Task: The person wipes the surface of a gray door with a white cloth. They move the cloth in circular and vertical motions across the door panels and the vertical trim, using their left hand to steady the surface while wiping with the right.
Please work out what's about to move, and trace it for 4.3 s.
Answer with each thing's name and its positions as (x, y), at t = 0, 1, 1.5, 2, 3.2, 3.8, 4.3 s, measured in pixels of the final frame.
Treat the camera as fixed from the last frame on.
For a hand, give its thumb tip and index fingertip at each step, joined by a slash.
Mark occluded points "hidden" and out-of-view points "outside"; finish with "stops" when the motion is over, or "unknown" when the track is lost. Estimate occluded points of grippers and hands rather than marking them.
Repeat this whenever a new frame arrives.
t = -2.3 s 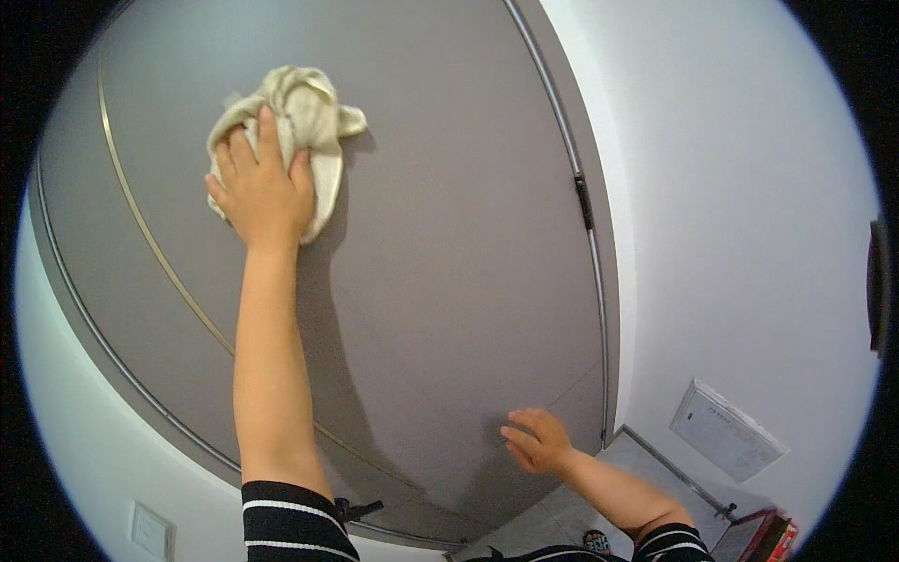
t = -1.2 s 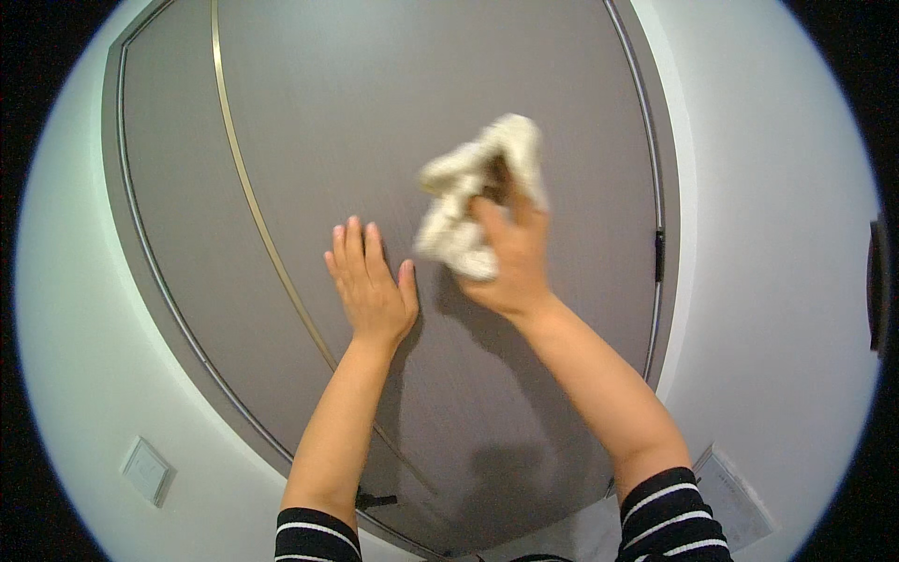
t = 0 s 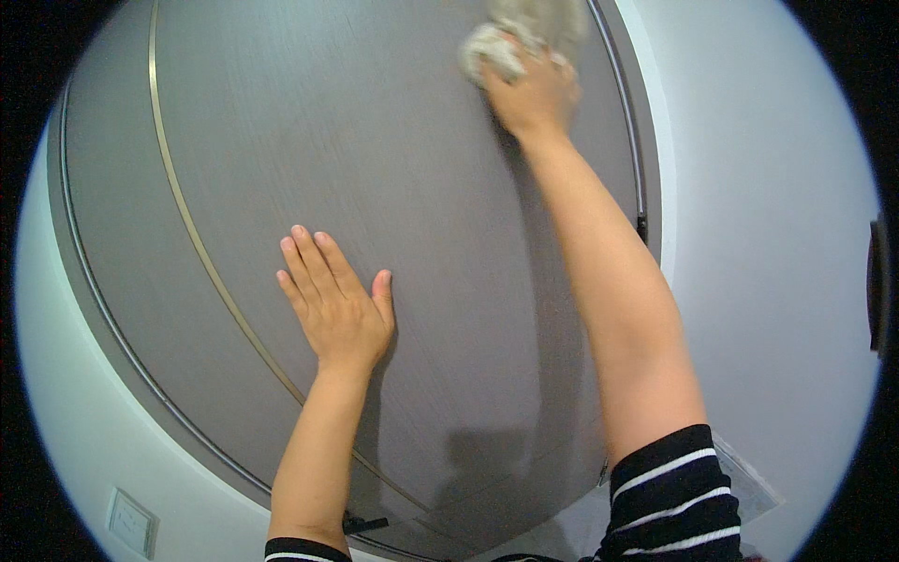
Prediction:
white cloth: (523, 35) (604, 171) (540, 107) (607, 230) (633, 322) (655, 238) (648, 264)
left hand: (381, 272)/(319, 235) (401, 259)/(353, 217) (467, 257)/(432, 207) (559, 274)/(537, 214) unknown
right hand: (477, 71)/(509, 39) (559, 211)/(587, 170) (502, 150)/(523, 100) (575, 260)/(591, 223) (605, 332)/(623, 310) (621, 256)/(646, 219) (618, 281)/(635, 244)

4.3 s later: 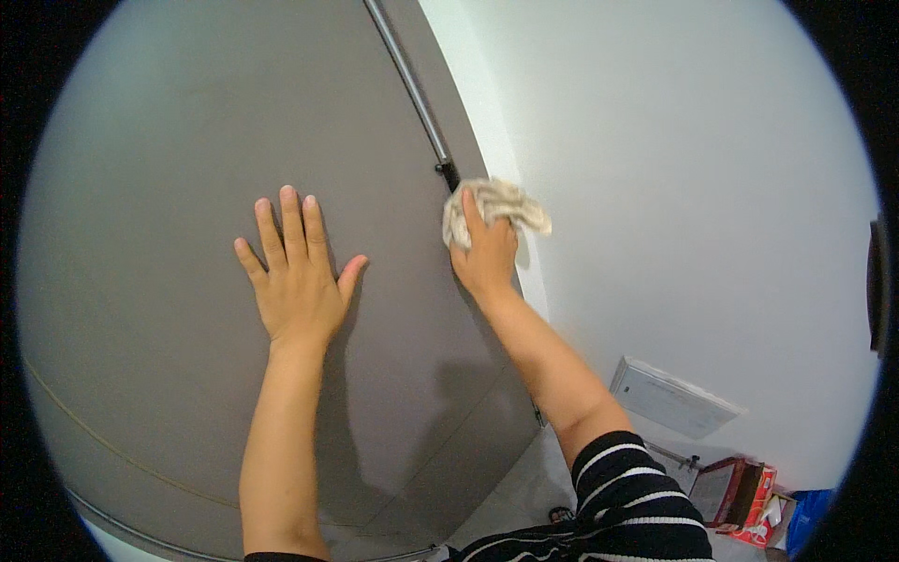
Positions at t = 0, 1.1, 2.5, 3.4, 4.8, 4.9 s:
white cloth: (489, 211) (502, 235) (499, 308) (501, 247) (498, 338) (494, 395)
left hand: (357, 259)/(309, 200) (356, 259)/(307, 200) (462, 295)/(457, 281) (444, 154)/(437, 142) (427, 252)/(411, 205) (424, 256)/(404, 208)
right hand: (457, 239)/(465, 193) (479, 265)/(477, 220) (518, 316)/(480, 285) (512, 244)/(501, 216) (470, 355)/(486, 338) (476, 382)/(486, 384)

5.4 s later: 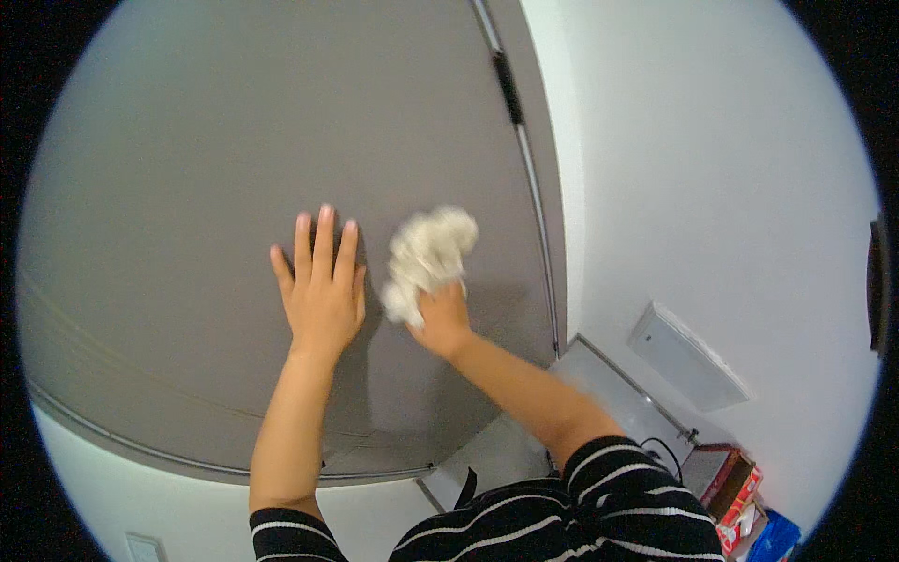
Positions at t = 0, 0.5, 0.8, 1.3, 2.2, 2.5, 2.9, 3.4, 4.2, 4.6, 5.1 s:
white cloth: (428, 260) (266, 70) (157, 243) outside (134, 165) hidden hidden hidden hidden hidden hidden
left hand: (360, 268)/(351, 225) (289, 340)/(257, 310) (292, 336)/(257, 307) (292, 338)/(257, 311) (211, 296)/(170, 265) (122, 226)/(75, 199) (137, 223)/(87, 195) (138, 225)/(88, 193) (136, 233)/(87, 203) (130, 258)/(87, 224) unknown
right hand: (412, 321)/(408, 285) (232, 164)/(243, 99) (204, 305)/(163, 276) outside (176, 218)/(124, 210) outside unknown

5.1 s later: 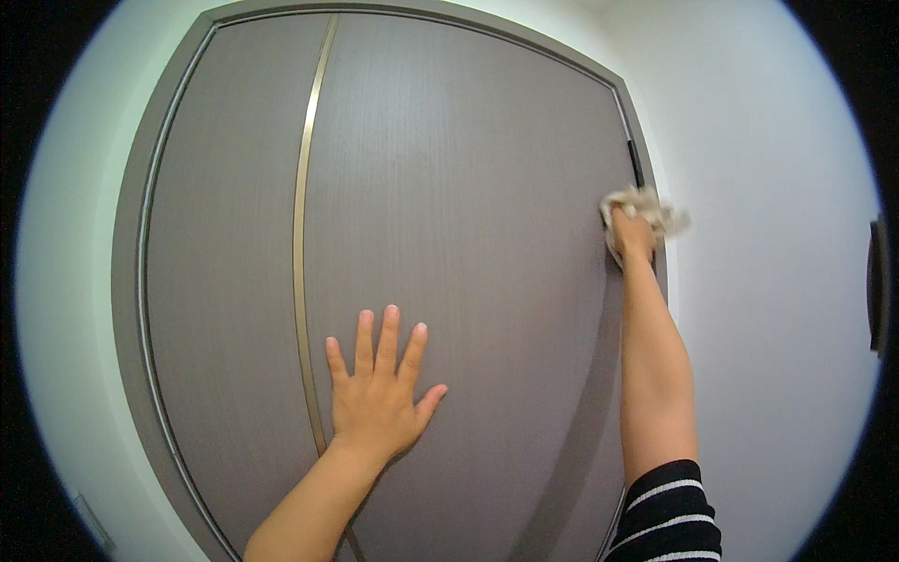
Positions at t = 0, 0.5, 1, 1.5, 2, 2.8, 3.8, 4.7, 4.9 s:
white cloth: (638, 221) (312, 197) (581, 164) (563, 194) (438, 251) (358, 241) (250, 338) (219, 210) (365, 278)
right hand: (614, 205)/(630, 212) (325, 239)/(327, 195) (546, 163)/(567, 155) (546, 225)/(556, 206) (419, 310)/(421, 265) (356, 306)/(353, 267) (372, 393)/(359, 354) (376, 367)/(371, 324) (395, 369)/(389, 329)

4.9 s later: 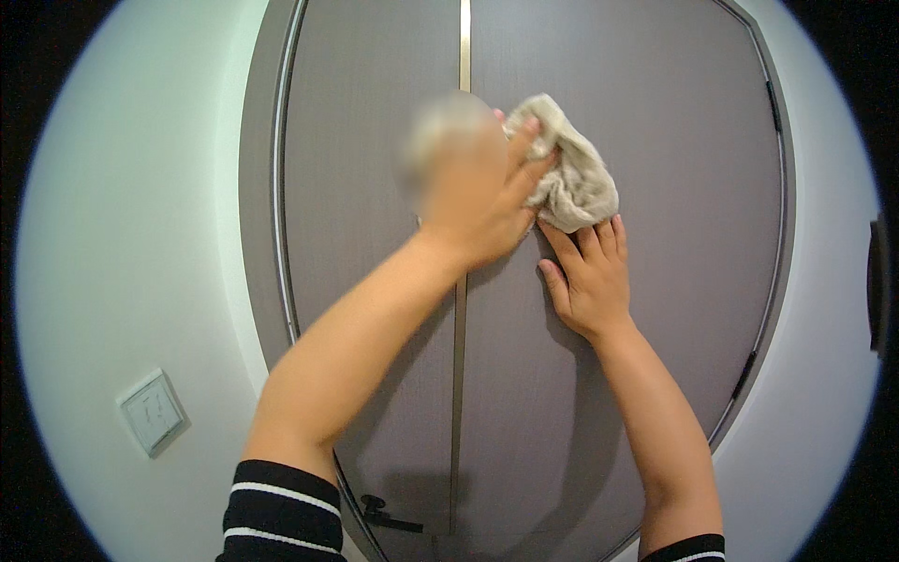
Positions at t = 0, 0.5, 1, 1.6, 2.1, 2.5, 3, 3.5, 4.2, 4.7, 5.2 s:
white cloth: (520, 162) (368, 173) (382, 154) (392, 254) (283, 255) (267, 120) (548, 86) (409, 1) (310, 24) (452, 464) (567, 251)
left hand: (514, 182)/(527, 133) (394, 207)/(357, 148) (386, 181)/(370, 131) (382, 259)/(387, 223) (296, 267)/(262, 237) (285, 125)/(266, 96) (545, 87)/(547, 51) outside outside (442, 469)/(475, 461) (548, 263)/(557, 229)

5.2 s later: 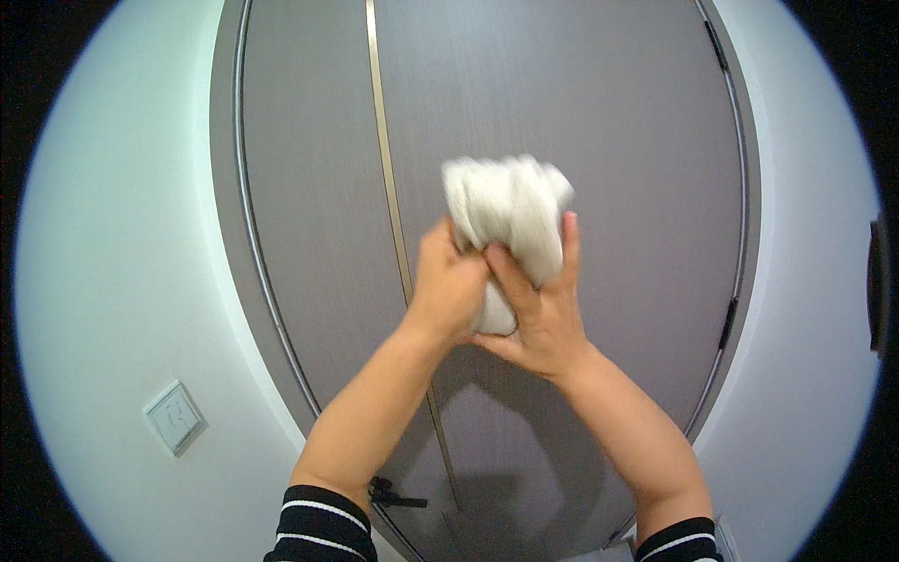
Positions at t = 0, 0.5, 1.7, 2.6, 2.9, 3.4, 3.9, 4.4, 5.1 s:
white cloth: (506, 225) (564, 95) (384, 82) (305, 152) (559, 53) (550, 88) (421, 192) (518, 284) (523, 285)
left hand: (489, 239)/(495, 207) (409, 272)/(373, 224) (390, 296)/(369, 252) (387, 302)/(368, 257) (393, 301)/(376, 254) (382, 302)/(365, 260) (382, 301)/(358, 258) (478, 297)/(444, 235) (495, 312)/(450, 233)
right hand: (481, 325)/(485, 256) (532, 143)/(530, 85) (354, 108)/(339, 69) (330, 172)/(303, 157) (517, 72)/(521, 36) (534, 131)/(523, 86) (456, 206)/(422, 189) (521, 323)/(511, 303) (534, 326)/(521, 284)

